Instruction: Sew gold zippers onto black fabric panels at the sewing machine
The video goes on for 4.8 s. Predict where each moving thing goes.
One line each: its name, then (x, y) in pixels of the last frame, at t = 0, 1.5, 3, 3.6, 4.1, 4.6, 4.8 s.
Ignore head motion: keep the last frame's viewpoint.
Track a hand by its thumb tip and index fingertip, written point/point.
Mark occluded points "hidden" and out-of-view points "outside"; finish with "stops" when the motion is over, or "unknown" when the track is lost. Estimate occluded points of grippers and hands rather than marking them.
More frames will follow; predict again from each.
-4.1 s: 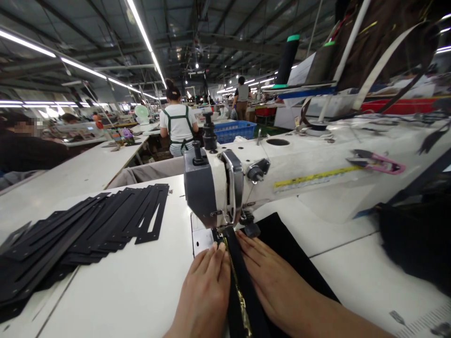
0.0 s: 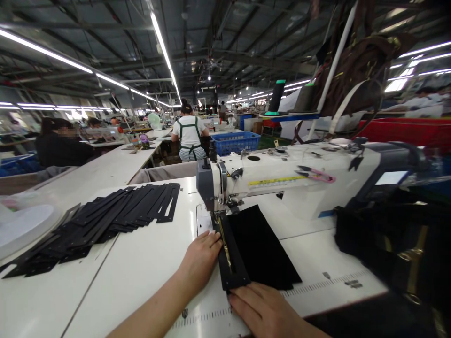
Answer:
black fabric panel with gold zipper: (250, 249) (244, 229) (240, 230) (242, 227) (239, 224) (236, 215) (235, 216)
left hand: (215, 248)/(224, 241) (213, 231)/(221, 228) (218, 236)/(224, 234) (216, 245)/(224, 242) (218, 234)/(224, 235) (211, 231)/(219, 228) (210, 233)/(220, 230)
right hand: (239, 302)/(229, 300) (227, 255)/(225, 258) (230, 214)/(229, 219) (232, 250)/(222, 251) (228, 241)/(218, 243) (227, 231)/(216, 230) (231, 230)/(220, 229)

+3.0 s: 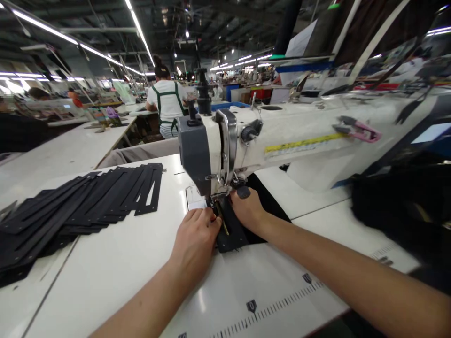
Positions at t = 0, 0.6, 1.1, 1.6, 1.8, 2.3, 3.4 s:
black fabric panel with gold zipper: (243, 216) (248, 213) (244, 210) (238, 199) (236, 200) (240, 199) (234, 197)
left hand: (216, 227)/(223, 224) (216, 241)/(226, 235) (217, 226)/(224, 226) (207, 222)/(217, 217) (206, 226)/(218, 219) (211, 219)/(218, 214) (210, 216)/(217, 216)
right hand: (228, 197)/(227, 202) (239, 248)/(224, 249) (232, 235)/(218, 238) (229, 221)/(214, 221) (233, 218)/(218, 218) (230, 211)/(225, 217) (229, 207)/(223, 210)

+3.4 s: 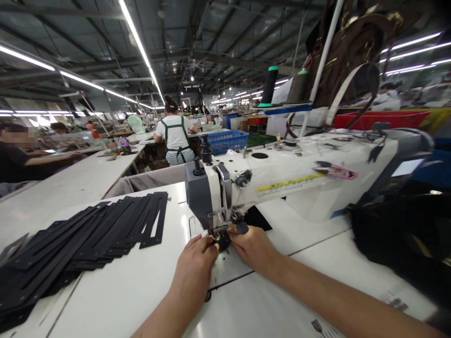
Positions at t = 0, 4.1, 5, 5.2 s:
black fabric panel with gold zipper: (237, 228) (270, 275) (267, 266) (268, 266)
left hand: (214, 249)/(221, 249) (215, 260)/(219, 254) (216, 254)/(224, 250) (216, 254)/(222, 250)

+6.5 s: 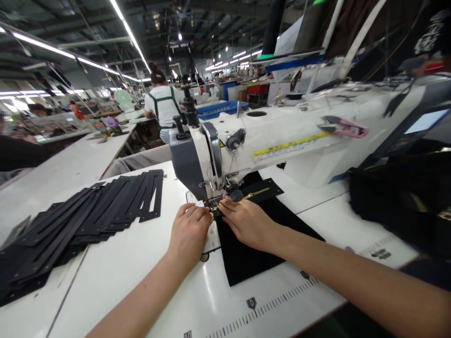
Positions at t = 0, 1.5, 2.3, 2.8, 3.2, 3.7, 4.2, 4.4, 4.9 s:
black fabric panel with gold zipper: (257, 227) (232, 267) (265, 254) (259, 255) (261, 250) (258, 250) (255, 251) (254, 250) (258, 255)
left hand: (211, 217)/(213, 220) (206, 254)/(219, 251) (215, 216)/(222, 221) (211, 271)/(220, 281) (213, 241)/(223, 236) (213, 242)/(220, 239) (209, 233)/(216, 229) (209, 232)/(219, 221) (213, 232)/(224, 227)
right hand: (225, 217)/(217, 209) (267, 252)/(262, 265) (212, 333)/(215, 321) (254, 189)/(247, 189) (258, 184)/(248, 190) (257, 188)/(254, 197) (234, 208)/(228, 207) (228, 223)/(218, 213) (230, 223)/(218, 215)

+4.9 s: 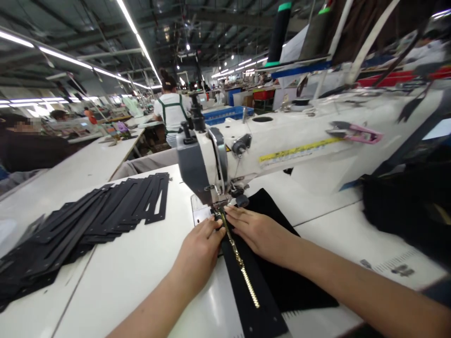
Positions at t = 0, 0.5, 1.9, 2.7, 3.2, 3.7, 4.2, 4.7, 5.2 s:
black fabric panel with gold zipper: (264, 263) (261, 253) (255, 229) (248, 218) (246, 218) (247, 212) (246, 207) (247, 218) (244, 208)
left hand: (218, 236)/(229, 232) (215, 231)/(225, 227) (217, 233)/(225, 228) (215, 233)/(223, 227) (214, 247)/(228, 234) (219, 236)/(225, 235) (217, 237)/(222, 237) (217, 239)/(228, 238) (215, 231)/(224, 227)
right hand: (235, 228)/(223, 219) (232, 228)/(220, 224) (232, 225)/(220, 217) (226, 212)/(229, 212) (236, 251)/(227, 238) (236, 242)/(223, 236) (230, 237)/(224, 235) (234, 243)/(221, 236) (227, 233)/(218, 223)

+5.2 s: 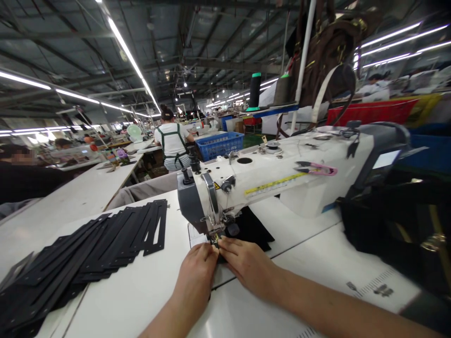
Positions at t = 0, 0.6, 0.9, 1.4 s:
black fabric panel with gold zipper: (240, 237) (237, 238) (233, 234) (231, 233)
right hand: (225, 263)/(216, 253) (228, 259)/(219, 246) (226, 251)/(217, 244) (228, 248)/(219, 247)

